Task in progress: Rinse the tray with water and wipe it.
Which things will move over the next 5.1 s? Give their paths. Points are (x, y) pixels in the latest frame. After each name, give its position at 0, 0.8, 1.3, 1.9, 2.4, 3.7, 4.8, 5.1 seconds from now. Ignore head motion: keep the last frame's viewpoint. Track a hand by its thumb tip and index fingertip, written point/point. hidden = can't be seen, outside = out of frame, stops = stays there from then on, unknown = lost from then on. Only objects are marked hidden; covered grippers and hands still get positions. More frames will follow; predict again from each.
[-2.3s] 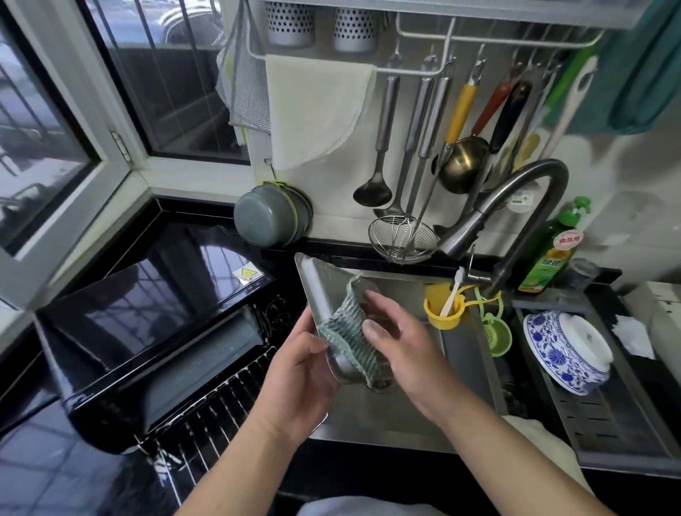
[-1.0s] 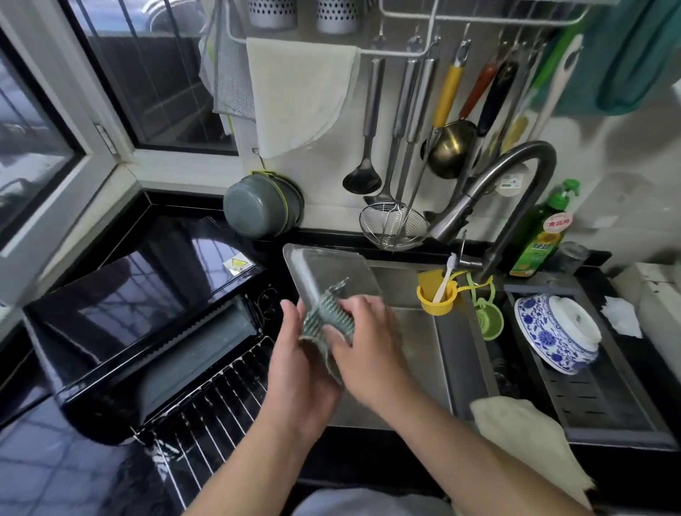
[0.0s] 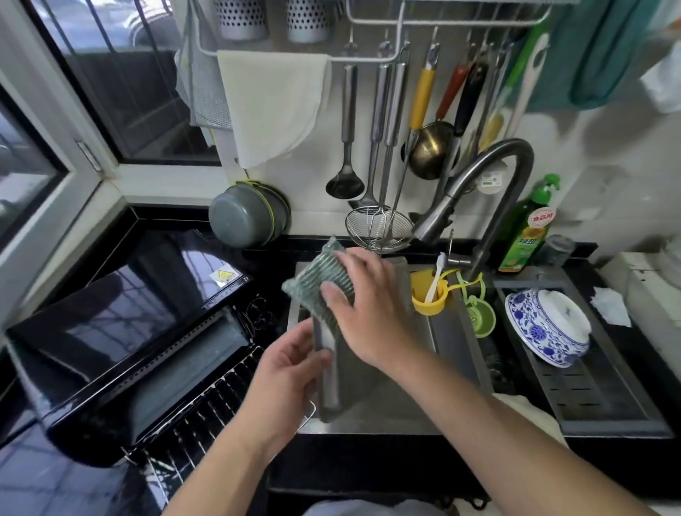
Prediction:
gray metal baking tray: (353, 351) (351, 344) (337, 342) (341, 348) (339, 348) (328, 328) (353, 333) (342, 326)
green striped scouring cloth: (319, 282) (331, 278) (359, 287) (394, 290) (378, 298) (410, 305) (416, 304) (399, 281)
left hand: (336, 353)/(342, 328) (275, 290)/(285, 315) (257, 287)/(268, 323) (262, 275)/(270, 302) (266, 274)/(267, 310) (238, 308)/(259, 322) (312, 318)/(315, 305) (302, 315)/(302, 301)
right hand: (328, 280)/(333, 252) (322, 267)/(360, 287) (356, 280)/(383, 298) (392, 287)/(377, 298) (363, 294)/(379, 310) (402, 297)/(386, 302) (400, 296)/(391, 300) (396, 270)/(386, 281)

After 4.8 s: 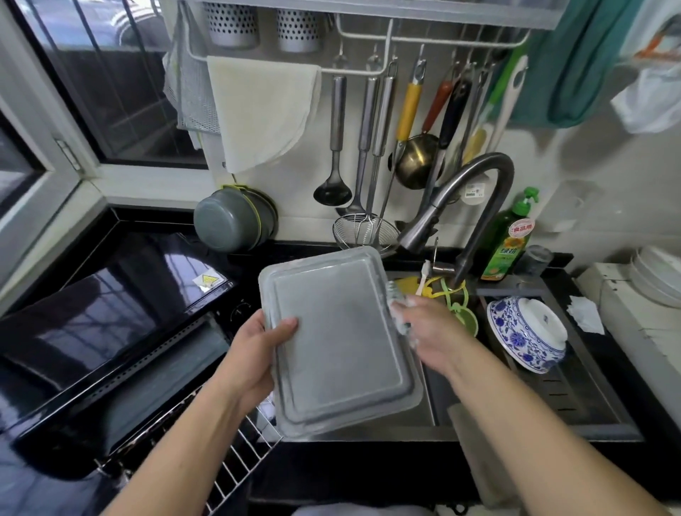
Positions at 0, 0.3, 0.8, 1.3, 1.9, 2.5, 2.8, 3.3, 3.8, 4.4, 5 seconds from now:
gray metal baking tray: (338, 340) (327, 334) (304, 315) (325, 336) (337, 354) (344, 357) (338, 360) (347, 357) (319, 344) (298, 333) (283, 323)
green striped scouring cloth: (400, 312) (384, 289) (399, 325) (356, 298) (344, 292) (346, 258) (311, 260) (358, 257) (305, 329) (349, 342) (357, 301)
left hand: (297, 325)/(300, 312) (287, 322)/(287, 308) (271, 313)/(269, 296) (296, 325)/(297, 307) (305, 329)/(303, 310) (324, 337)/(318, 313) (314, 341)/(309, 319) (322, 334)/(320, 309) (275, 299)/(319, 301) (241, 307)/(279, 295) (221, 315)/(263, 301)
right hand: (385, 304)/(376, 307) (381, 278)/(371, 289) (388, 303)/(384, 305) (365, 309)/(364, 259) (359, 304)/(354, 293) (352, 266)/(343, 250) (336, 272)/(312, 263) (369, 267)/(352, 255) (323, 334)/(305, 337) (368, 346)/(341, 344) (373, 311)/(356, 302)

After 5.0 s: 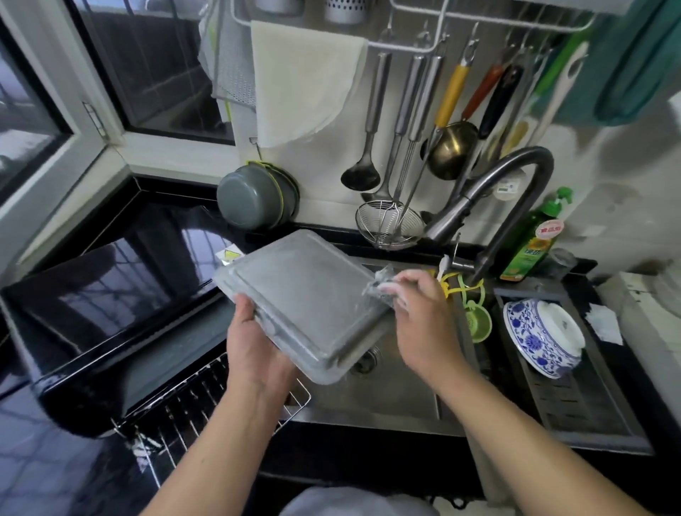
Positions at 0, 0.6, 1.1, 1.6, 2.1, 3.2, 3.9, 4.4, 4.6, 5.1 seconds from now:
gray metal baking tray: (306, 303) (313, 298) (319, 299) (337, 332) (345, 351) (347, 368) stops
green striped scouring cloth: (383, 287) (370, 329) (427, 282) (406, 308) (439, 352) (449, 349) (320, 421) (430, 374) (436, 375) (406, 395)
wire oven rack: (197, 415) (197, 415) (197, 415) (197, 415) (197, 415) (197, 415) (218, 413) (338, 345) (366, 349) (356, 373)
left hand: (247, 289)/(288, 280) (261, 287)/(300, 277) (273, 286)/(309, 281) (299, 295)/(333, 295) (328, 310)/(353, 311) (392, 363)/(393, 365) (182, 506)/(183, 507) (316, 412)/(309, 386) (338, 375)/(332, 368) (344, 390)/(344, 378)
right hand: (398, 299)/(382, 288) (385, 347)/(370, 339) (435, 298)/(420, 288) (420, 324)/(399, 319) (443, 365)/(429, 367) (450, 353)/(440, 348) (307, 398)/(305, 410) (411, 354)/(406, 357) (428, 361)/(423, 369) (401, 382)/(403, 382)

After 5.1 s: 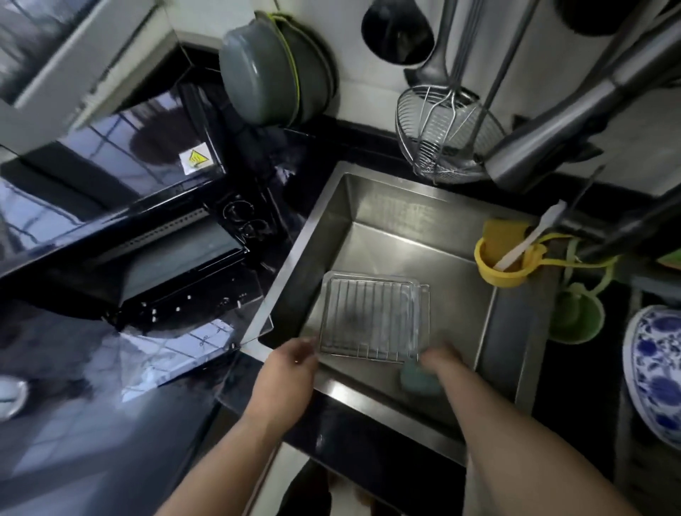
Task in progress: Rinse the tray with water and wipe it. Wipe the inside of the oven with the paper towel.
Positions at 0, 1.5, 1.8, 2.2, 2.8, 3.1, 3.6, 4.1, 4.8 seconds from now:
green striped scouring cloth: (419, 378) outside hidden hidden hidden hidden hidden hidden hidden
thin metal faucet lever: (584, 191) (584, 191) (584, 191) (571, 195) (553, 200) (553, 200) (553, 200) (553, 200) (568, 189)
left hand: (315, 359)/(322, 343) (186, 381)/(197, 377) (357, 318)/(367, 316) (379, 288)/(387, 287) (314, 271)/(331, 278) (340, 278)/(353, 280) (447, 239)/(456, 266) (364, 237)/(403, 249) (404, 265)/(416, 266)
right hand: (425, 356)/(430, 355) (303, 376)/(296, 361) (498, 324)/(510, 293) (523, 258)/(567, 201) (388, 235)/(376, 231) (380, 253)/(373, 246) (466, 286)/(459, 278) (394, 223)/(386, 214) (520, 244)/(541, 210)

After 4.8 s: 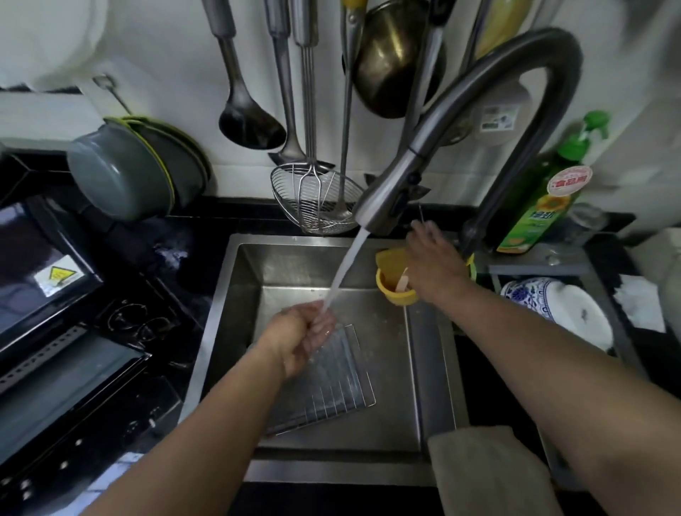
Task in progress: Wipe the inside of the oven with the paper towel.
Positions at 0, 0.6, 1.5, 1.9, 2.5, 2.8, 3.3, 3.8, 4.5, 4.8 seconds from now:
gray metal baking tray: (319, 378) (304, 374) (313, 377) stops
wire oven rack: (322, 381) (306, 377) (317, 377) stops
white paper towel: (641, 302) (641, 302) (641, 302) (637, 296) (341, 345) (327, 302) (326, 317) (320, 317) (321, 356) (333, 369)
left hand: (321, 314)/(332, 312) (303, 399)/(296, 379) (488, 368)/(503, 373) (492, 401)/(507, 399) (348, 345)/(368, 333) (322, 294)/(345, 284) (316, 296)/(334, 298) (305, 293)/(332, 300) (320, 304)/(320, 318) (327, 295)/(339, 327)
right hand: (407, 265)/(411, 235) (365, 401)/(347, 383) (602, 336)/(580, 322) (645, 346)/(640, 324) (421, 326)/(409, 296) (410, 248)/(423, 228) (411, 258)/(427, 216) (410, 251)/(406, 221) (405, 316)/(401, 292) (415, 348)/(413, 322)

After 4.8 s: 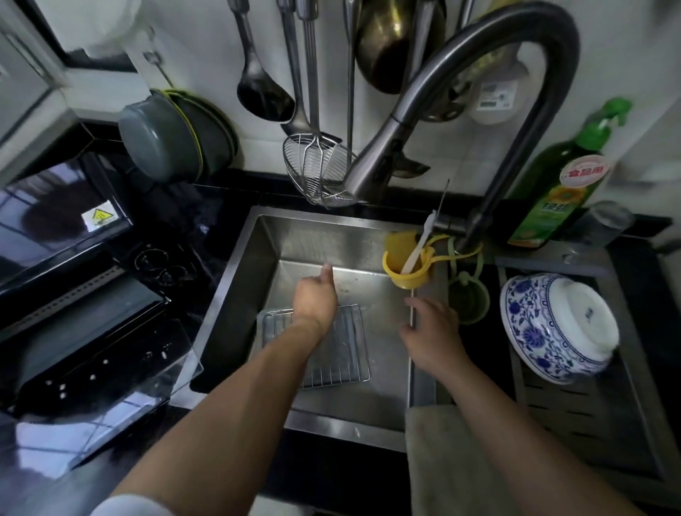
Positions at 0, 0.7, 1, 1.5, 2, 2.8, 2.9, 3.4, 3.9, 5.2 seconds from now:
green striped scouring cloth: hidden outside outside outside outside (134, 358) (157, 348) (126, 375) (144, 331) (92, 431)
white paper towel: (318, 331) (346, 388) (365, 424) outside outside outside outside outside outside outside
left hand: (326, 264)/(333, 294) (339, 360)/(347, 343) (349, 375)/(371, 399) outside outside outside (6, 498)/(23, 505) (39, 481)/(48, 480) (47, 480)/(50, 482) (28, 498)/(47, 489)
right hand: (404, 324)/(407, 300) (424, 358)/(412, 355) (375, 383)/(360, 384) (76, 497)/(72, 513) outside (124, 358)/(132, 362) (136, 351)/(160, 334) (97, 410)/(111, 370) (113, 350)/(135, 324) (70, 459)/(63, 426)

